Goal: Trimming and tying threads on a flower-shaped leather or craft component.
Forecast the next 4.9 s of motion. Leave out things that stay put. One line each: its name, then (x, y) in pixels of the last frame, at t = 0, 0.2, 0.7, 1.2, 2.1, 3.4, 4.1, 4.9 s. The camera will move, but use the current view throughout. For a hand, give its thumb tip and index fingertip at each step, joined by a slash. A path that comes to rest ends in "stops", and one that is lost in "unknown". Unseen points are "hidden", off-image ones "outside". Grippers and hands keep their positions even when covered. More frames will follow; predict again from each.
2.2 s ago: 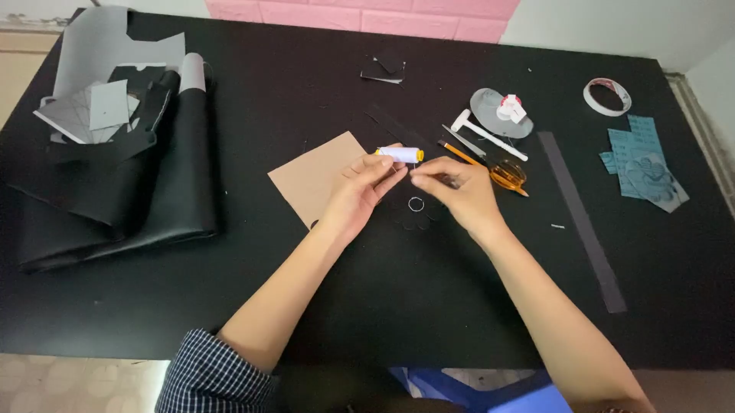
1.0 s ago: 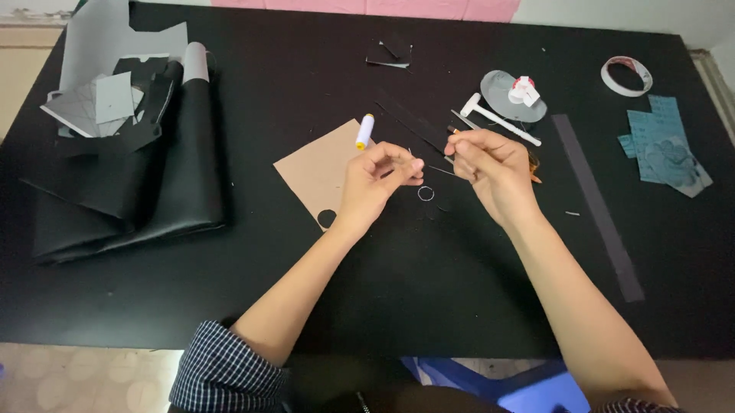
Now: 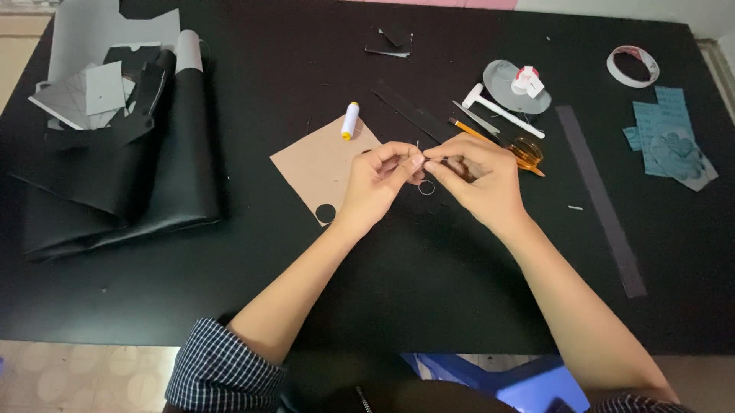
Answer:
sewing needle: (418, 147) (420, 145) (438, 157) (438, 163) (441, 167) (440, 162) (393, 130) (309, 94)
length of white thread: (426, 159) (428, 155) (439, 154) (439, 161) (442, 166) (441, 160) (416, 133) (327, 99)
left hand: (421, 157)/(425, 157) (423, 156)/(427, 153) (437, 170)/(439, 155) (442, 175)/(443, 162) (442, 177)/(446, 168) (433, 169)/(443, 166) (391, 138)/(390, 135) (308, 98)/(306, 102)
right hand: (428, 161)/(424, 152) (433, 157)/(428, 154) (439, 153)/(436, 150) (441, 157)/(441, 158) (444, 161)/(442, 165) (444, 156)/(439, 157) (465, 108)/(462, 114) (343, 130)/(350, 121)

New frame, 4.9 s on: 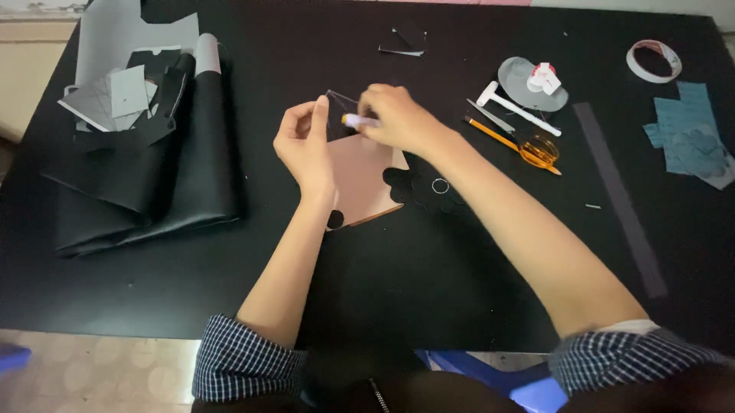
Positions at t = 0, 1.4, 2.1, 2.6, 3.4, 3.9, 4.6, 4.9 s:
white thread spool with yellow ends: (359, 122) (463, 148) (458, 161) (473, 159) (456, 164) (450, 172) (478, 165) (482, 164)
sewing needle: (327, 94) (381, 124) hidden hidden hidden (300, 84) (257, 84) (245, 83)
length of white thread: (343, 99) (419, 137) (408, 130) (409, 127) (397, 127) (381, 123) (373, 118) (370, 118)
left hand: (326, 98)/(324, 102) (380, 117)/(374, 131) (348, 103)/(346, 116) (344, 100)/(343, 111) (326, 92)/(324, 104) (295, 84)/(295, 100) (255, 84)/(257, 97) (241, 84)/(246, 96)
right hand: (359, 129)/(365, 120) (451, 158)/(448, 149) (445, 170)/(447, 153) (456, 163)/(470, 152) (436, 169)/(434, 162) (431, 179)/(436, 168) (457, 165)/(461, 168) (459, 162)/(465, 165)

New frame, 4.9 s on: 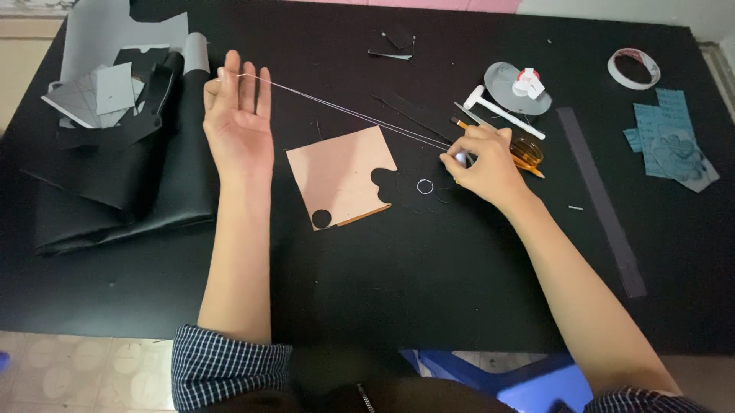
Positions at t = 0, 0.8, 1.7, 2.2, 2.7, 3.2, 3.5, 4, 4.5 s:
white thread spool with yellow ends: (461, 158) (448, 174) stops
orange-handled scissors: (514, 146) (501, 138) (517, 145) (501, 181) (507, 179) (511, 177) (512, 175) (544, 133) (522, 148)
sewing needle: (227, 76) (186, 95) (172, 87) (163, 80) (133, 90) (125, 88) (132, 87) (200, 84) (224, 94)
length of white thread: (354, 114) (311, 139) (325, 145) (314, 146) (308, 145) (299, 144) (274, 159) (280, 164) (285, 164)
left hand: (223, 76)/(228, 89) (167, 92)/(190, 111) (170, 89)/(191, 98) (152, 86)/(170, 100) (126, 88)/(148, 95) (116, 93)/(130, 93) (124, 92)/(141, 98) (184, 75)/(202, 93) (210, 84)/(222, 101)
right hand: (443, 160)/(448, 163) (511, 137)/(484, 125) (532, 177)/(544, 154) (521, 203)/(535, 179) (519, 200)/(529, 168) (525, 201)/(540, 174) (531, 197)/(542, 177) (548, 163)/(563, 148) (533, 160)/(537, 160)

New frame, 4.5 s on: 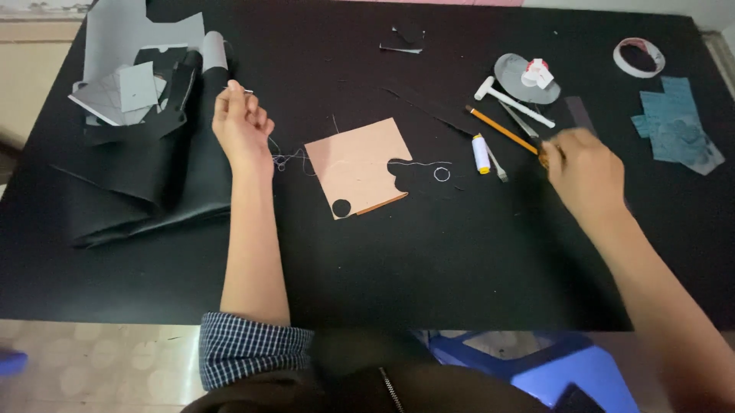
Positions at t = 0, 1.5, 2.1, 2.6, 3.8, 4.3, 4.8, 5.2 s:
sewing needle: (246, 91) (188, 89) (155, 96) (147, 110) (130, 118) (248, 104) (366, 90) (366, 90)
length of white thread: (304, 158) (332, 120) (319, 118) (308, 131) (309, 132) (422, 149) (343, 152) (344, 153)
left hand: (233, 81)/(244, 98) (178, 97)/(197, 79) (150, 106)/(164, 98) (136, 113)/(151, 101) (116, 119)/(133, 113) (372, 112)/(380, 90) (427, 149)/(429, 172) (424, 152)/(425, 173)
right hand: (546, 149)/(550, 148) (458, 141)/(451, 144) (460, 120)/(455, 128) (451, 146)/(446, 155) (470, 151)/(468, 153) (462, 122)/(461, 125) (452, 150)/(446, 152) (446, 155)/(443, 142)

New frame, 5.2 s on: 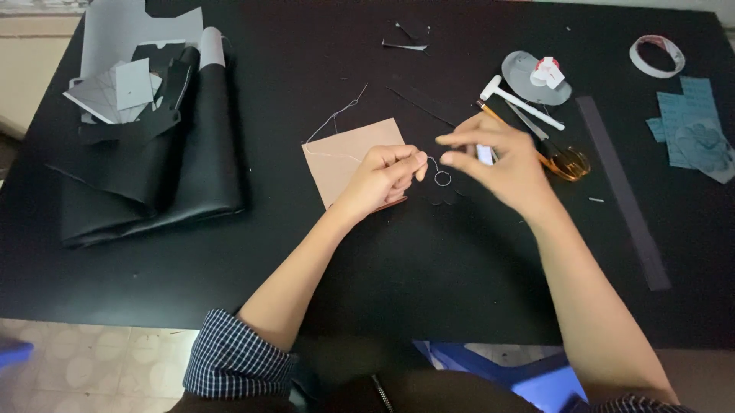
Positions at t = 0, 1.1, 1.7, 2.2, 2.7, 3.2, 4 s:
length of white thread: (339, 156) (335, 163) (331, 164) (331, 165) (420, 138) (518, 133) (469, 148)
left hand: (423, 156)/(423, 178) (423, 164)/(425, 171) (416, 163)/(417, 170) (412, 153)/(413, 171) (396, 128)/(397, 157) (384, 162)/(377, 179) (376, 122)/(373, 130)
right hand: (445, 160)/(443, 146) (432, 153)/(424, 145) (434, 161)/(447, 161) (436, 152)/(451, 138) (449, 142)/(444, 122) (649, 108)/(666, 97) outside/(724, 88)

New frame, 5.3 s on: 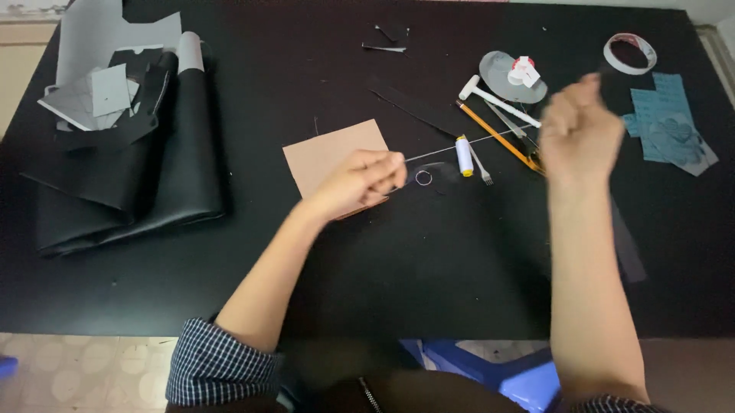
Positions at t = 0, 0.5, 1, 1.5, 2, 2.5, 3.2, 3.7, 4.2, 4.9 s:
black and grey leather flower: (424, 178) (424, 178) (425, 174) (394, 131) (416, 137) (395, 167) (390, 158) (395, 158) (407, 161) (407, 162)
sewing needle: hidden hidden hidden hidden hidden (432, 127) (433, 138) (416, 152) stops
length of white thread: (471, 141) (527, 172) (573, 198) (544, 189) (540, 196) (542, 196) (540, 195) (536, 193) stops
left hand: (400, 158)/(400, 188) (364, 143)/(366, 145) (415, 183)/(412, 164) (378, 141)/(383, 127) (398, 163)/(414, 139) (405, 167)/(395, 153) (404, 152)/(393, 142) (403, 150)/(396, 141) (406, 149)/(401, 140) (405, 152)/(402, 143)

